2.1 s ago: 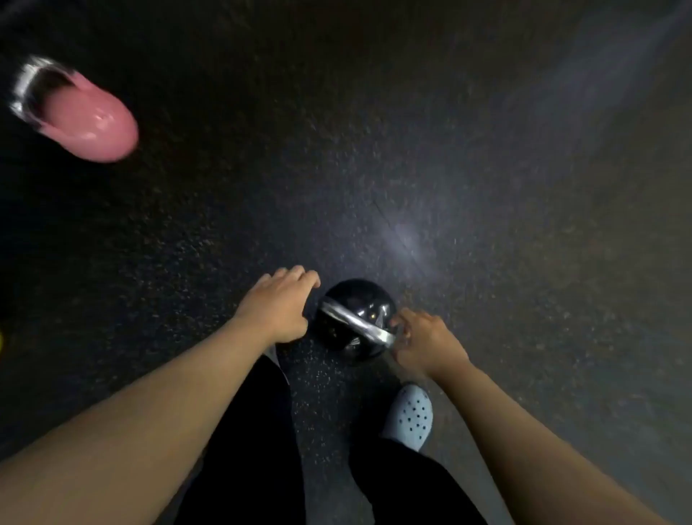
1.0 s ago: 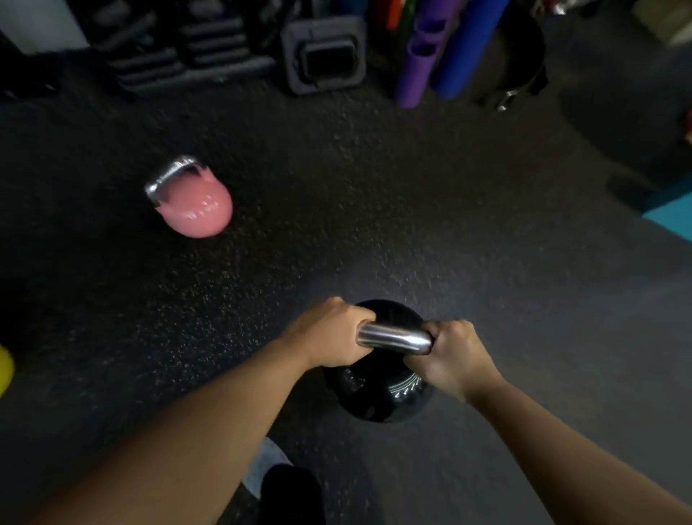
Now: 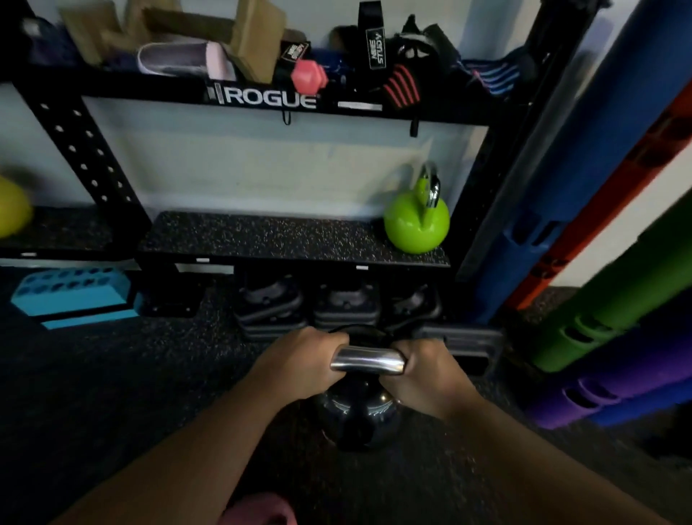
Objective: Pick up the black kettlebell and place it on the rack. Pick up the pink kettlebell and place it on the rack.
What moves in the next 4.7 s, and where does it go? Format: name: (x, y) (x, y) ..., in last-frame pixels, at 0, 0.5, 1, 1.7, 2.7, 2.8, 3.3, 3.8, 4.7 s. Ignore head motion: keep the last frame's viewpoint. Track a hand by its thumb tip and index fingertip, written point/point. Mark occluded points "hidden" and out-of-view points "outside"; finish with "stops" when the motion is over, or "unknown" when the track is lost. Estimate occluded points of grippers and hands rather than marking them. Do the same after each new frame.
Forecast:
black kettlebell: (359, 395) (351, 243) (350, 210) (339, 207) stops
pink kettlebell: (259, 511) hidden hidden hidden outside outside (242, 505) (227, 334) (209, 198)
left hand: (341, 357)/(332, 359) (336, 220)/(342, 210) (339, 189)/(342, 181) (319, 201)/(308, 176) outside outside (215, 513)/(212, 513) (212, 325)/(206, 325) (199, 188)/(198, 186)
right hand: (386, 365)/(389, 368) (369, 221)/(364, 215) (364, 190)/(364, 186) (339, 187)/(334, 164) outside/(243, 518) outside (247, 494)/(253, 487) (241, 319)/(249, 320) (223, 190)/(223, 185)

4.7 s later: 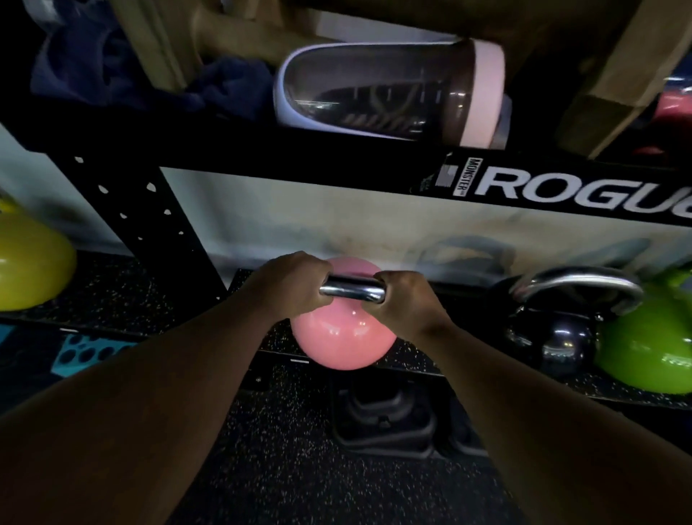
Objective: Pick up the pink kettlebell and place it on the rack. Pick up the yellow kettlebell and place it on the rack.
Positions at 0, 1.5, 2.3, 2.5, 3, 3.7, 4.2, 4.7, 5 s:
pink kettlebell: (344, 316) (342, 296) stops
yellow kettlebell: hidden hidden outside outside outside outside outside (82, 292) (100, 281)
left hand: (327, 295)/(324, 290) outside unknown
right hand: (368, 302)/(364, 287) (37, 479)/(19, 452) outside outside outside outside outside (22, 266)/(38, 260) (62, 234)/(67, 228)

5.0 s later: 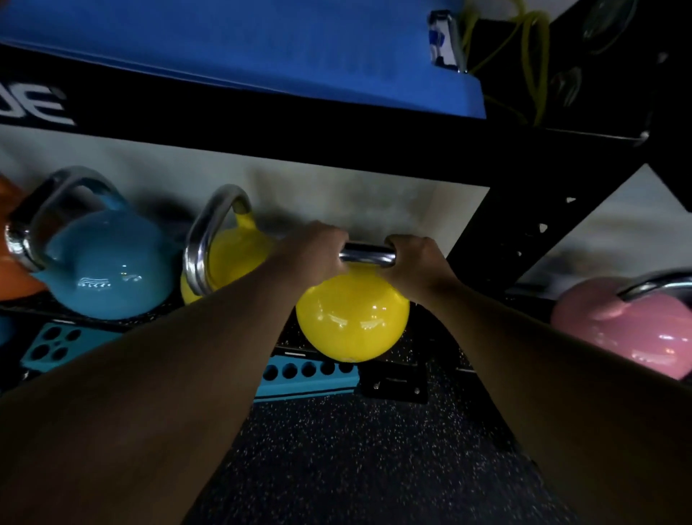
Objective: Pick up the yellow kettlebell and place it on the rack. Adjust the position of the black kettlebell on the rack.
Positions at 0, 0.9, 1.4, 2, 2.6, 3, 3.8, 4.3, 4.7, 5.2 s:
left hand: (342, 262)/(336, 254) (430, 333)/(437, 307) outside outside outside outside outside outside outside outside
right hand: (385, 266)/(380, 257) (500, 343)/(493, 313) outside outside outside outside outside outside outside outside

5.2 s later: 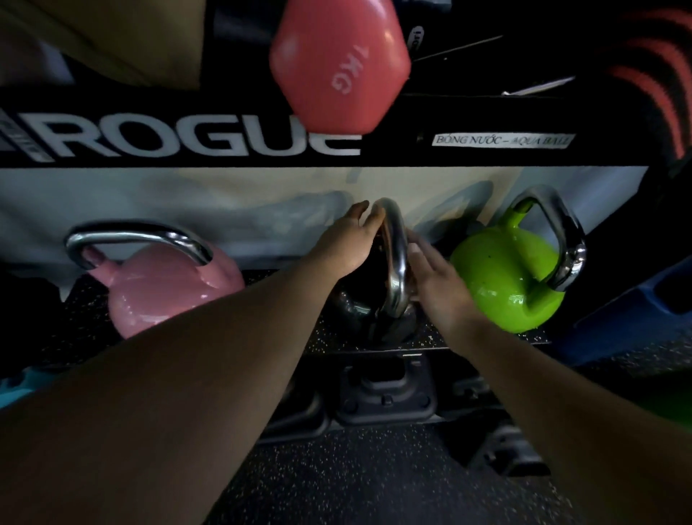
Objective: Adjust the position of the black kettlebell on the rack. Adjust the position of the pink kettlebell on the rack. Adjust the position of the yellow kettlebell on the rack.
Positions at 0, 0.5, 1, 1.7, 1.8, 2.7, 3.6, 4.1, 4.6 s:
pink kettlebell: (171, 287) (171, 287) (173, 296) (157, 295) (138, 301) (133, 300) (126, 295) stops
left hand: (381, 204)/(369, 202) (161, 213)/(141, 192) (83, 223)/(89, 224) (75, 202)/(79, 206) (63, 198)/(77, 198) (48, 198)/(103, 200) (10, 248)/(42, 262) outside outside
right hand: (409, 245)/(395, 231) (254, 231)/(267, 198) (99, 225)/(151, 230) (88, 238)/(92, 257) (68, 252)/(67, 262) (56, 242)/(79, 219) (59, 244)/(86, 242) outside outside

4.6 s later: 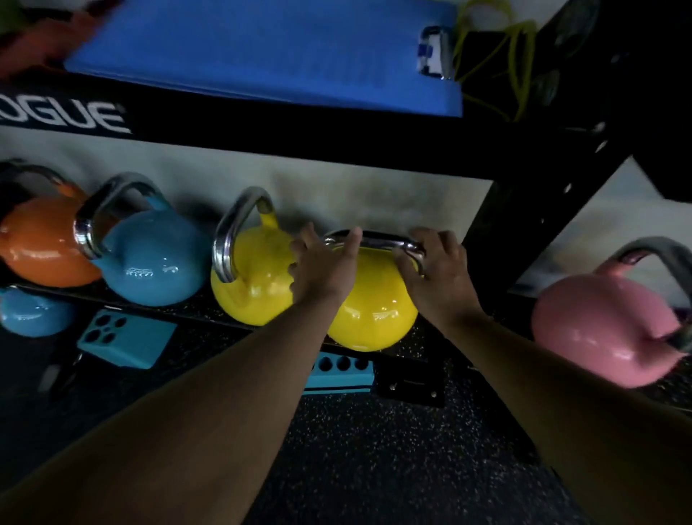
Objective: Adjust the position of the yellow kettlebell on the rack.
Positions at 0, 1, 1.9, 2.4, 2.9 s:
yellow kettlebell: (370, 294) (383, 305) (382, 302) stops
left hand: (356, 228)/(307, 220) (385, 207)/(376, 206) (384, 203)/(394, 216) stops
right hand: (395, 255)/(407, 238) (407, 253)/(396, 241) (391, 241)/(377, 237) (394, 241)/(376, 236) (387, 241)/(375, 225)

